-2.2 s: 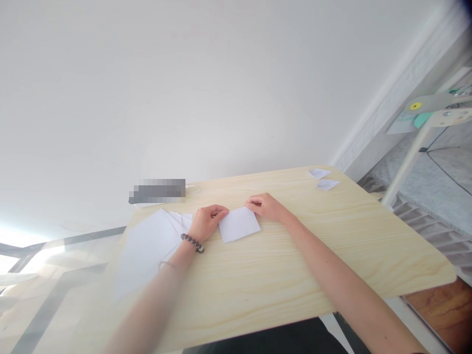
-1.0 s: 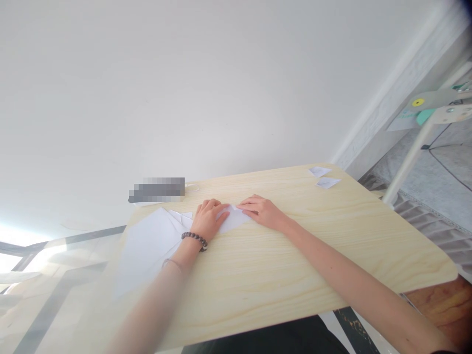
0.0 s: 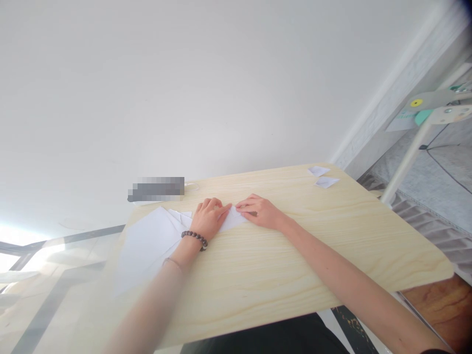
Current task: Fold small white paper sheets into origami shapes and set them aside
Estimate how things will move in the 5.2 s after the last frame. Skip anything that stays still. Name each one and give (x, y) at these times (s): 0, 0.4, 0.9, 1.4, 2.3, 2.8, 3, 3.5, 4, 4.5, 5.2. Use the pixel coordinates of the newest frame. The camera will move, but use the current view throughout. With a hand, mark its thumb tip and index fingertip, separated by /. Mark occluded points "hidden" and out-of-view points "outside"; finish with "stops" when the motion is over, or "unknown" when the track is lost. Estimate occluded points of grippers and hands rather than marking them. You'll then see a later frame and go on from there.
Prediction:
small white folded paper: (234, 218) (237, 218) (233, 225) (235, 226) (234, 228) (239, 231) (238, 232) (234, 228) (238, 230) stops
left hand: (227, 213)/(232, 207) (231, 212)/(231, 208) (230, 215)/(227, 214) (233, 214)/(235, 214) (233, 214)/(233, 217) (232, 217)/(233, 222) (233, 217)/(234, 221) (230, 213)/(229, 220) (232, 217)/(232, 222) stops
right hand: (244, 213)/(236, 213) (250, 212)/(246, 217) (242, 213)/(241, 211) (242, 213)/(242, 214) (252, 212)/(248, 219) (246, 216)/(247, 221) (246, 217)/(247, 222) (253, 214)/(256, 221) (245, 215)/(249, 222) stops

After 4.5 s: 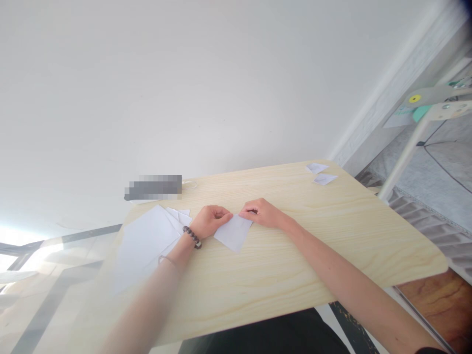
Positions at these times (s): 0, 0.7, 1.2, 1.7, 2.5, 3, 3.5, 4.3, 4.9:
small white folded paper: (235, 232) (234, 231) (234, 226) (236, 221) (234, 203) stops
left hand: (231, 215)/(231, 220) (232, 215)/(232, 220) (231, 213)/(229, 218) (221, 215)/(233, 211) (228, 214)/(233, 207) (233, 219)/(237, 210) (231, 216)/(235, 211) (231, 217)/(239, 211) (231, 217)/(243, 209)
right hand: (242, 215)/(244, 220) (243, 215)/(246, 221) (251, 208)/(255, 216) (248, 204)/(251, 209) (241, 216)/(238, 214) (245, 203)/(246, 206) (245, 214)/(243, 213) (242, 206)/(249, 210) (244, 203)/(250, 209)

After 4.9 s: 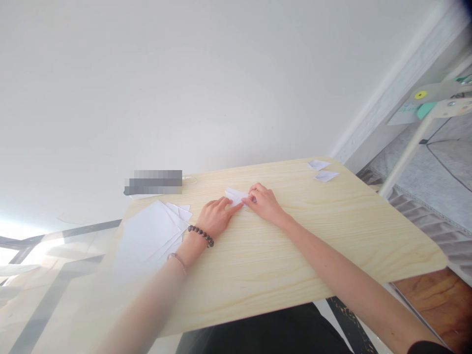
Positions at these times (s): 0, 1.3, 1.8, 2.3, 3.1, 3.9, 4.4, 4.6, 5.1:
left hand: (231, 213)/(244, 205) (230, 214)/(242, 208) (230, 213)/(243, 208) (229, 214)/(240, 210) (231, 214)/(237, 214) (232, 214)/(238, 214) (231, 215)/(237, 214) (231, 215)/(237, 214) (232, 214)/(241, 211)
right hand: (244, 199)/(251, 205) (246, 196)/(250, 198) (245, 202)/(247, 195) (257, 199)/(249, 191) (247, 202)/(246, 193) (253, 199)/(247, 189) (250, 202)/(246, 190) (257, 198)/(246, 187) (250, 197)/(246, 190)

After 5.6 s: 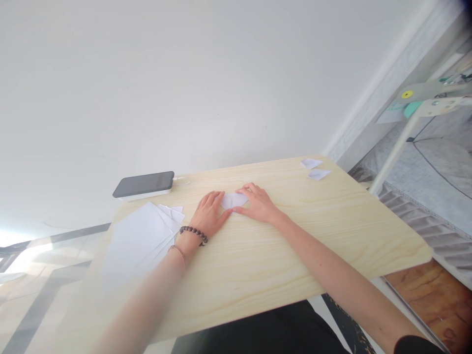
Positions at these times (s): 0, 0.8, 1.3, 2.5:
small white folded paper: (233, 201) (231, 202) (230, 203) (230, 210)
left hand: (230, 211)/(226, 194) (232, 215)/(227, 197) (231, 214)/(228, 197) (225, 206)/(225, 206)
right hand: (235, 209)/(236, 193) (237, 206)/(236, 194) (237, 206)/(234, 193) (233, 205)/(234, 203)

